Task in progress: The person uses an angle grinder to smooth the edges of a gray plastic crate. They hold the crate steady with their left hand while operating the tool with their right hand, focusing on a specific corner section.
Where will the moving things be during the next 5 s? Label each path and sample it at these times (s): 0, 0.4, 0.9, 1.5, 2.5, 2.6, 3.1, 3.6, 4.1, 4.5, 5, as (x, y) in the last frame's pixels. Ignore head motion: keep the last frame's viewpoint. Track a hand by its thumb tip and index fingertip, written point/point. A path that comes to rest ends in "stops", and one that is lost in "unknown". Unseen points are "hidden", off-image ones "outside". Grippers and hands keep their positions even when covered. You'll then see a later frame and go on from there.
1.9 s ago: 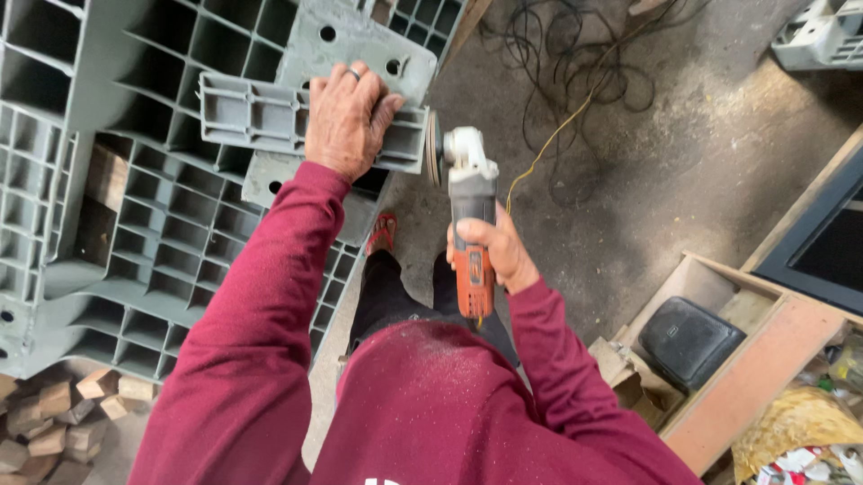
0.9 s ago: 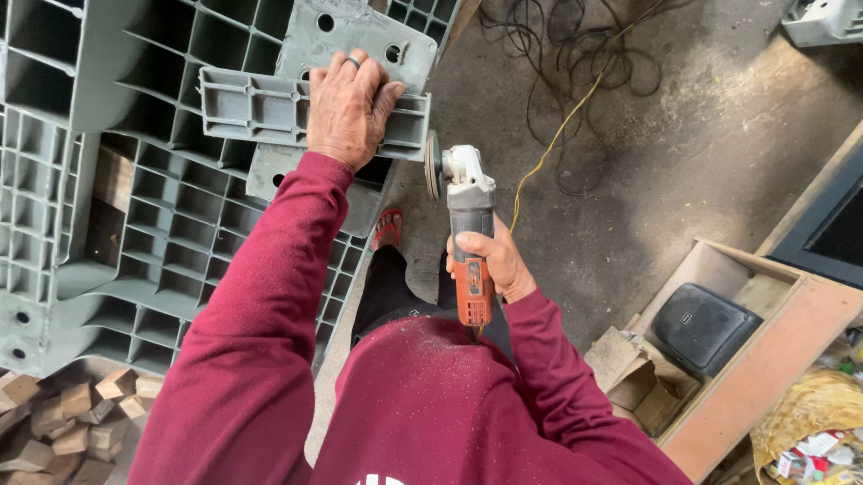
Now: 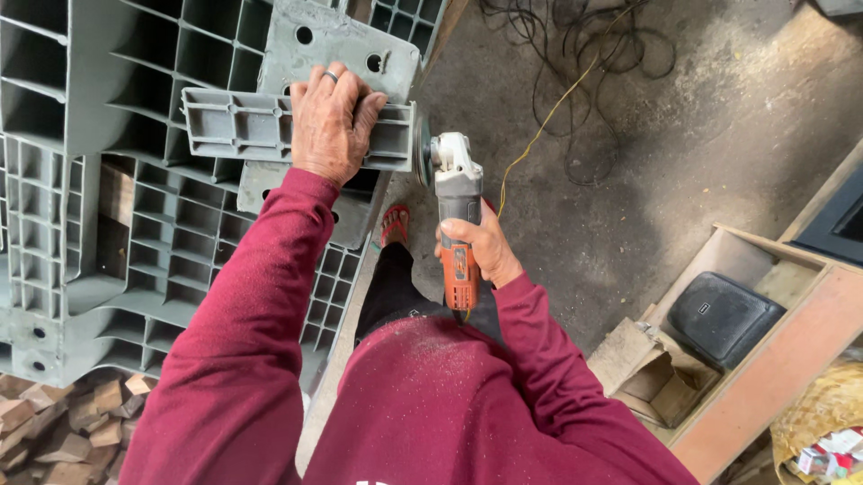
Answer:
orange and gray angle grinder: (460, 216) (461, 228) (457, 229) (468, 257) (457, 235) (459, 233) (465, 250) (461, 223) (459, 229) (461, 224) (457, 219)
right hand: (448, 224)/(446, 205) (451, 240)/(447, 219) (447, 239)/(444, 220) (457, 269)/(456, 243) (448, 247)/(445, 228) (452, 243)/(448, 219) (453, 261)/(450, 234) (452, 237)/(447, 226) (449, 232)/(447, 208) (449, 233)/(448, 212) (449, 234)/(445, 215)

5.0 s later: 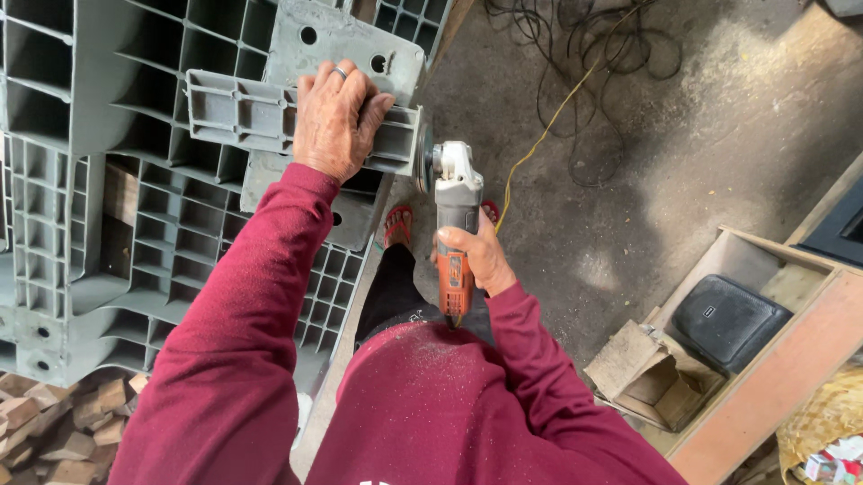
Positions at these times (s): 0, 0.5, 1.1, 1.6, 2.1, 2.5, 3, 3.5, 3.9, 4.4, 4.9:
orange and gray angle grinder: (456, 222) (461, 233) (464, 226) (462, 229) (461, 216) (459, 230) (462, 221) (462, 246) (459, 228) stops
right hand: (447, 238)/(444, 218) (451, 242)/(446, 220) (452, 235)/(449, 213) (452, 242)/(448, 221) (449, 231)/(442, 220) (451, 231)/(444, 210) (454, 230)/(444, 226) (457, 260)/(450, 240) (452, 239)/(450, 220) (450, 241)/(445, 218) (449, 241)/(443, 230)

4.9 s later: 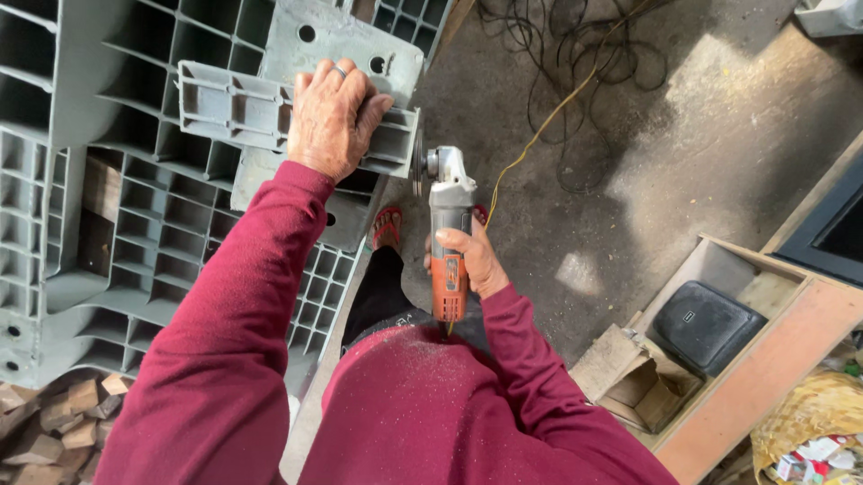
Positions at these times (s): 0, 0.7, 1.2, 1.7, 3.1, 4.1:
orange and gray angle grinder: (450, 225) (452, 233) (456, 231) (454, 240) (429, 232) (433, 228)
left hand: (390, 97)/(369, 99) (393, 98)/(371, 98) (391, 94)/(372, 96) (388, 91)/(369, 90) (372, 99)/(356, 101) (372, 104)/(356, 106)
right hand: (444, 233)/(437, 222) (446, 245)/(435, 234) (448, 240)/(442, 221) (447, 251)/(440, 235) (418, 237)/(420, 225) (421, 236)/(425, 215)

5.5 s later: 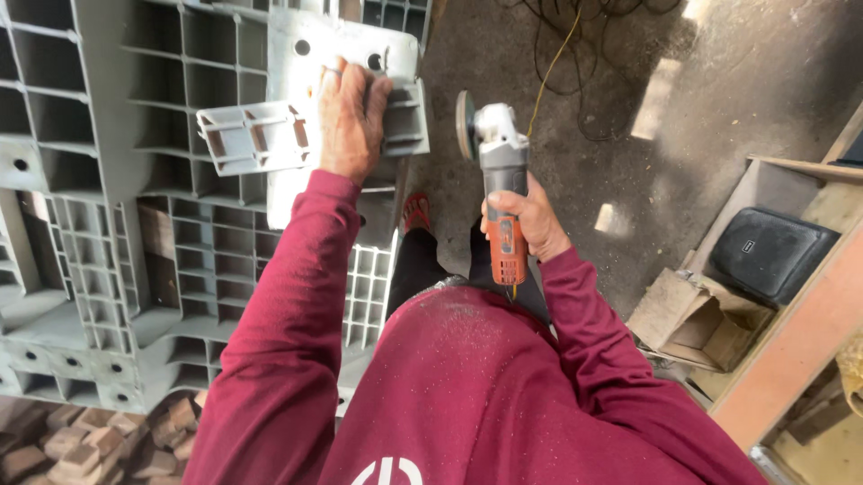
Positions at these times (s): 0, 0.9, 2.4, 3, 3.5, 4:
orange and gray angle grinder: (504, 186) (522, 208) (500, 190) (501, 196) (528, 192) (516, 199)
gray ribbed plastic crate piece: (317, 129) (326, 110) (316, 152) (317, 149) (314, 139) (307, 154)
left hand: (386, 83)/(372, 89) (412, 110)/(384, 80) (392, 153)/(399, 131) (394, 149)/(400, 132) (393, 151)/(384, 121) (352, 150)/(353, 133)
right hand: (494, 193)/(491, 175) (515, 216)/(507, 189) (492, 206)/(480, 177) (491, 213)/(483, 183) (513, 216)/(514, 175) (506, 242)/(518, 177)

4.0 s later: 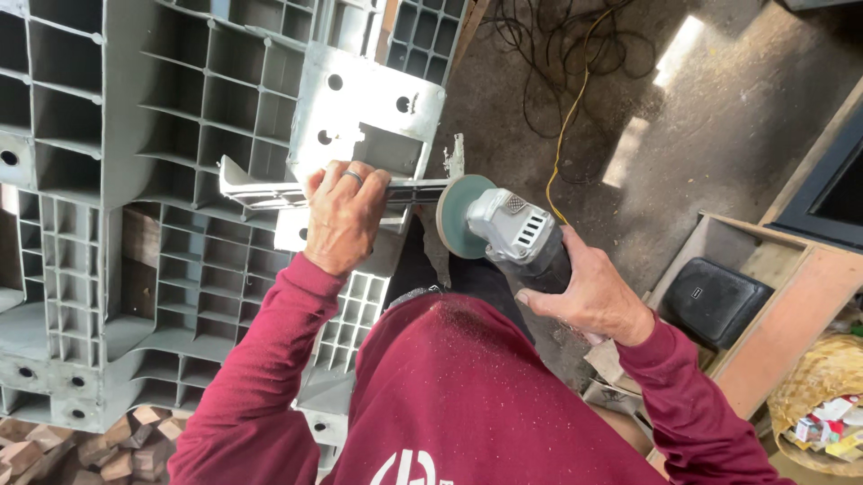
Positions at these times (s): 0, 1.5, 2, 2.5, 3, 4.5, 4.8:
orange and gray angle grinder: (537, 256) (553, 252) (529, 253) (532, 241) (532, 219) (533, 236) (533, 236)
gray ribbed plastic crate piece: (337, 193) (353, 164) (354, 152) stops
left hand: (382, 192)/(387, 177) (407, 194)/(412, 155) (418, 104)/(389, 55) (417, 106)/(388, 59) (409, 104)/(376, 58) (397, 101)/(383, 105) (396, 99)/(379, 96)
right hand: (527, 297)/(538, 234) (552, 268)/(532, 244) (535, 267)/(505, 249) (535, 255)/(508, 232) (535, 229)/(508, 214) (533, 249)/(516, 235) (532, 249)/(513, 229)

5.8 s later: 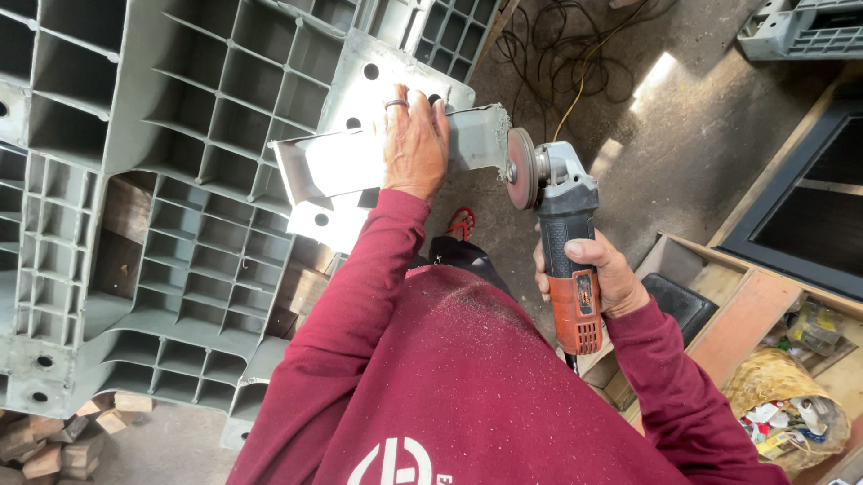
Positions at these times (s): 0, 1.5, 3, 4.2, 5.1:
orange and gray angle grinder: (568, 236) (572, 211) (573, 234) (562, 263) (573, 239)
left hand: (441, 107)/(425, 107) (441, 113)/(428, 113) (446, 109)/(429, 110) (445, 106)/(433, 113) (450, 116)/(434, 129)
right hand: (575, 245)/(542, 229) (575, 219)/(543, 206) (580, 244)/(545, 228) (562, 272)/(541, 259) (578, 252)/(544, 227)

